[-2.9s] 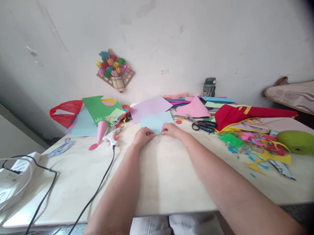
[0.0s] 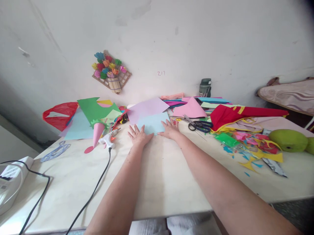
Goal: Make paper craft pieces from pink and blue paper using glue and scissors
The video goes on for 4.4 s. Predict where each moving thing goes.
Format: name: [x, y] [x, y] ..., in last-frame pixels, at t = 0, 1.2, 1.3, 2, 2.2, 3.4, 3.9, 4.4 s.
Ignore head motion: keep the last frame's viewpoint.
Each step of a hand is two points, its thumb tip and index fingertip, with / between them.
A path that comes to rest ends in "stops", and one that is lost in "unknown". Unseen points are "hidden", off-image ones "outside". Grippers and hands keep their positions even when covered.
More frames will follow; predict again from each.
left hand: [153, 134]/[143, 127] [150, 135]/[138, 126] [145, 136]/[136, 127] [139, 136]/[138, 136] [138, 136]/[138, 137] [138, 138]/[136, 139] stops
right hand: [157, 133]/[162, 121] [150, 132]/[147, 130] [150, 133]/[147, 131] [146, 135]/[147, 136] [146, 135]/[147, 136] [145, 136]/[147, 136] [144, 136]/[144, 136] [142, 136]/[143, 136]

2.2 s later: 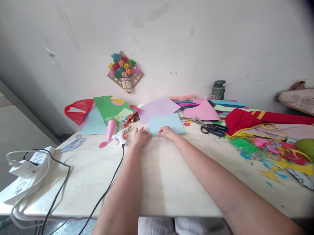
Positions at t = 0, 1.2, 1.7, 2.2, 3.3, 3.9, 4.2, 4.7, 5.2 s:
left hand: [150, 135]/[149, 135] [149, 136]/[147, 137] [149, 137]/[147, 137] [148, 137]/[147, 137] [142, 137]/[142, 130] [157, 143]/[157, 139] [159, 144]/[158, 138] [164, 141]/[161, 137] [162, 141]/[154, 138]
right hand: [157, 134]/[158, 135] [156, 135]/[157, 135] [155, 135]/[155, 134] [154, 135]/[154, 134] [155, 135]/[153, 134] [155, 135]/[153, 134] [156, 136]/[153, 134] [161, 130]/[158, 129] [162, 132]/[159, 130]

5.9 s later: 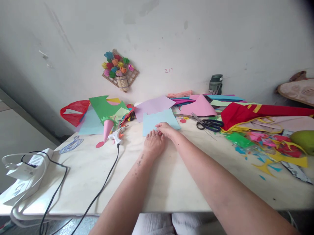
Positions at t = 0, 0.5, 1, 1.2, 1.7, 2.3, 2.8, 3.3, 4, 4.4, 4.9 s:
light blue paper sheet: [159, 120] [159, 121] [160, 122] [160, 122] [159, 122] [158, 118] [161, 105] [165, 112] [161, 122] stops
left hand: [162, 136]/[158, 132] [165, 137]/[157, 134] [153, 129]/[153, 131] [153, 130]/[153, 132] [155, 131]/[154, 131] [155, 131]/[156, 132] [158, 122]/[158, 125] [155, 120]/[154, 123] [152, 132]/[150, 131] [135, 127]/[132, 126] [122, 137]/[122, 132]
right hand: [157, 130]/[154, 127] [165, 126]/[163, 124] [174, 123]/[178, 121] [174, 126]/[176, 123] [175, 125]/[175, 124] [174, 122]/[175, 122] [175, 117]/[175, 117] unknown

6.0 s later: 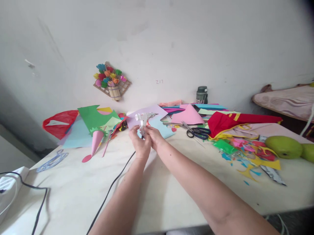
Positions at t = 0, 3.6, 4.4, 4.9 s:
white hot glue gun: [143, 121] [139, 123] [131, 133] [125, 141]
translucent glue sticks: hidden hidden [170, 124] [151, 124]

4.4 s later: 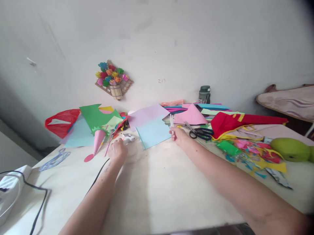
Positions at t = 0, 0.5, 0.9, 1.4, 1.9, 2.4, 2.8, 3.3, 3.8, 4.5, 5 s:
white hot glue gun: [133, 133] [127, 142] stops
translucent glue sticks: [172, 124] [153, 124] [149, 127] [145, 130] [140, 129] [144, 130] [149, 130] [155, 123] [149, 126] [136, 131] [138, 132]
black-handled scissors: [192, 131] [192, 131] [192, 131] [191, 127] [176, 125] [170, 130] [169, 129] [173, 126] [172, 128] [163, 135] [163, 134]
right hand: [170, 128]/[172, 128] [163, 137]/[165, 138] [171, 129]/[171, 135] [194, 132]/[194, 130] [174, 128]/[174, 127] [164, 132]/[167, 127] [167, 135]/[168, 128] [168, 128]/[173, 123] [168, 131]/[169, 126] [163, 136]/[162, 140] [163, 135]/[163, 140]

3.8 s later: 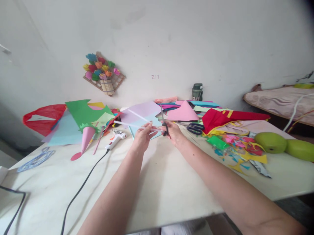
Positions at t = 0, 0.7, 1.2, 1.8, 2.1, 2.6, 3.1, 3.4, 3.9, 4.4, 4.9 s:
translucent glue sticks: [141, 122] [128, 127] [129, 128] [130, 129] [131, 130] stops
black-handled scissors: [164, 123] [154, 130] [155, 130] [156, 130] [156, 130] [157, 132] stops
left hand: [152, 124]/[152, 123] [138, 122]/[137, 123] [142, 123]/[142, 124] [144, 124]/[143, 124] [143, 124]/[143, 124] [145, 127]/[145, 126] stops
right hand: [160, 127]/[161, 122] [155, 132]/[154, 136] [154, 131]/[155, 136] [154, 132]/[156, 136] [153, 134]/[158, 137] [156, 134]/[158, 139] [155, 137]/[161, 140] [153, 137]/[160, 139] [157, 133]/[158, 140] [153, 137]/[159, 140] [154, 135]/[157, 140]

